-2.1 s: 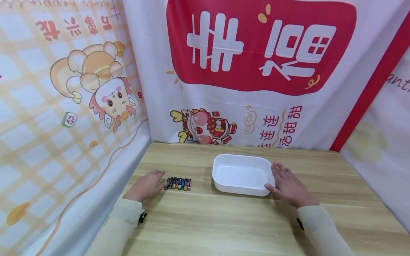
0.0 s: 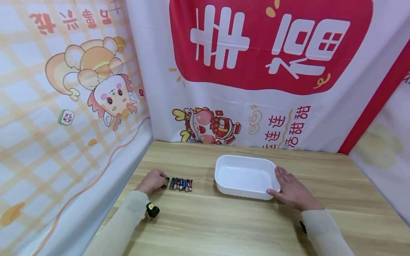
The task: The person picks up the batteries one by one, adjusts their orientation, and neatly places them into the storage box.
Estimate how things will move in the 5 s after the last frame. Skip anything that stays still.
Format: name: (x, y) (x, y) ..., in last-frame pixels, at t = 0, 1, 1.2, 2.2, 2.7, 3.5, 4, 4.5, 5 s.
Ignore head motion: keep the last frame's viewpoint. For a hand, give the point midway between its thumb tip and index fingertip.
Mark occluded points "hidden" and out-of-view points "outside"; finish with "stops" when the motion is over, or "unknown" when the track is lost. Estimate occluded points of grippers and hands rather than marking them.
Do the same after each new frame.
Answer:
black AA battery: (167, 183) (166, 179) (168, 177) (181, 167) (190, 166) (199, 163) (209, 163) (239, 185) hidden
left hand: (164, 181) (164, 175) (165, 174) (179, 164) (187, 163) (197, 160) (205, 160) (219, 164) (235, 174)

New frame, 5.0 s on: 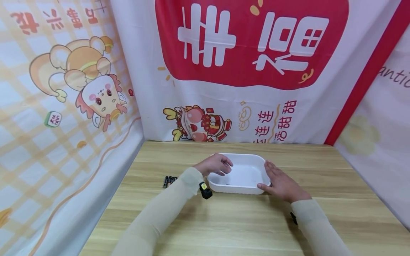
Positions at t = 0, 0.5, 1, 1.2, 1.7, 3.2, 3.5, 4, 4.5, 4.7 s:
black AA battery: hidden hidden hidden hidden (232, 180) (240, 161) (243, 167) (249, 170) (251, 172) (252, 172)
left hand: (228, 169) (230, 184) (232, 185) (233, 185) (232, 176) (238, 158) (241, 164) (247, 167) (250, 170) (250, 170)

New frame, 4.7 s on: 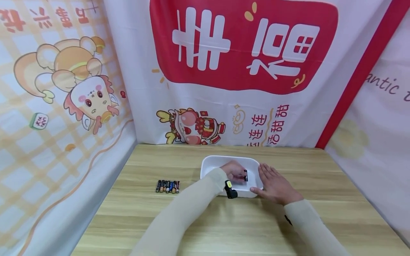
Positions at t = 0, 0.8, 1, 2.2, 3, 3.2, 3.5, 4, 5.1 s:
black AA battery: (246, 176) (252, 178) stops
left hand: (244, 174) (250, 177) (250, 177) (245, 179) (233, 175) (230, 173) (223, 171) (211, 169) (175, 176)

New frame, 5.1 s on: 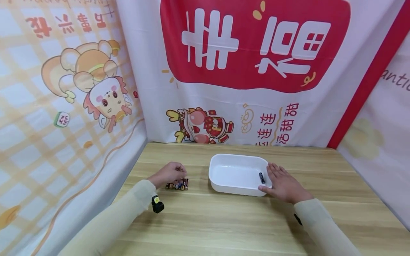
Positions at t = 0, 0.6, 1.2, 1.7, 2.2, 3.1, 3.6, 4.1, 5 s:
black AA battery: (168, 183) (168, 183) (168, 183) (168, 184) (167, 184) (169, 181) (171, 176) (177, 171) (192, 163)
left hand: (183, 173) (167, 177) (162, 183) (164, 183) (165, 182) (166, 180) (169, 173) (174, 167) (189, 161)

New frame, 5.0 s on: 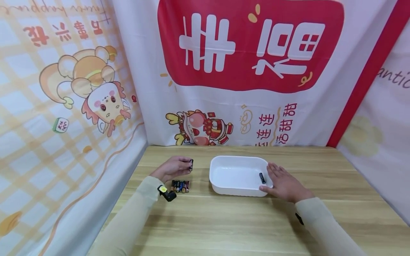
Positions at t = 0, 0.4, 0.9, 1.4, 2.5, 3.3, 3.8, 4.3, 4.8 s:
black AA battery: (192, 165) (196, 163) (206, 163) (217, 163) (226, 163) (236, 165) (241, 167) (247, 170) (254, 174)
left hand: (189, 163) (194, 161) (204, 161) (214, 160) (223, 160) (233, 164) (238, 164) (244, 167) (252, 171)

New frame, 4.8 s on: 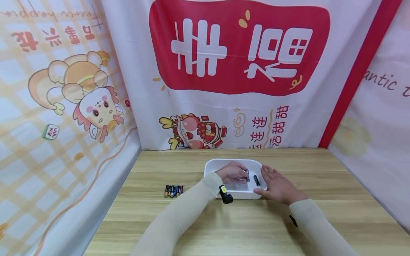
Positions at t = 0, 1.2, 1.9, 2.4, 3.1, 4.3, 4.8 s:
left hand: (246, 173) (250, 177) (249, 179) (249, 178) (248, 178) (229, 173) (219, 169)

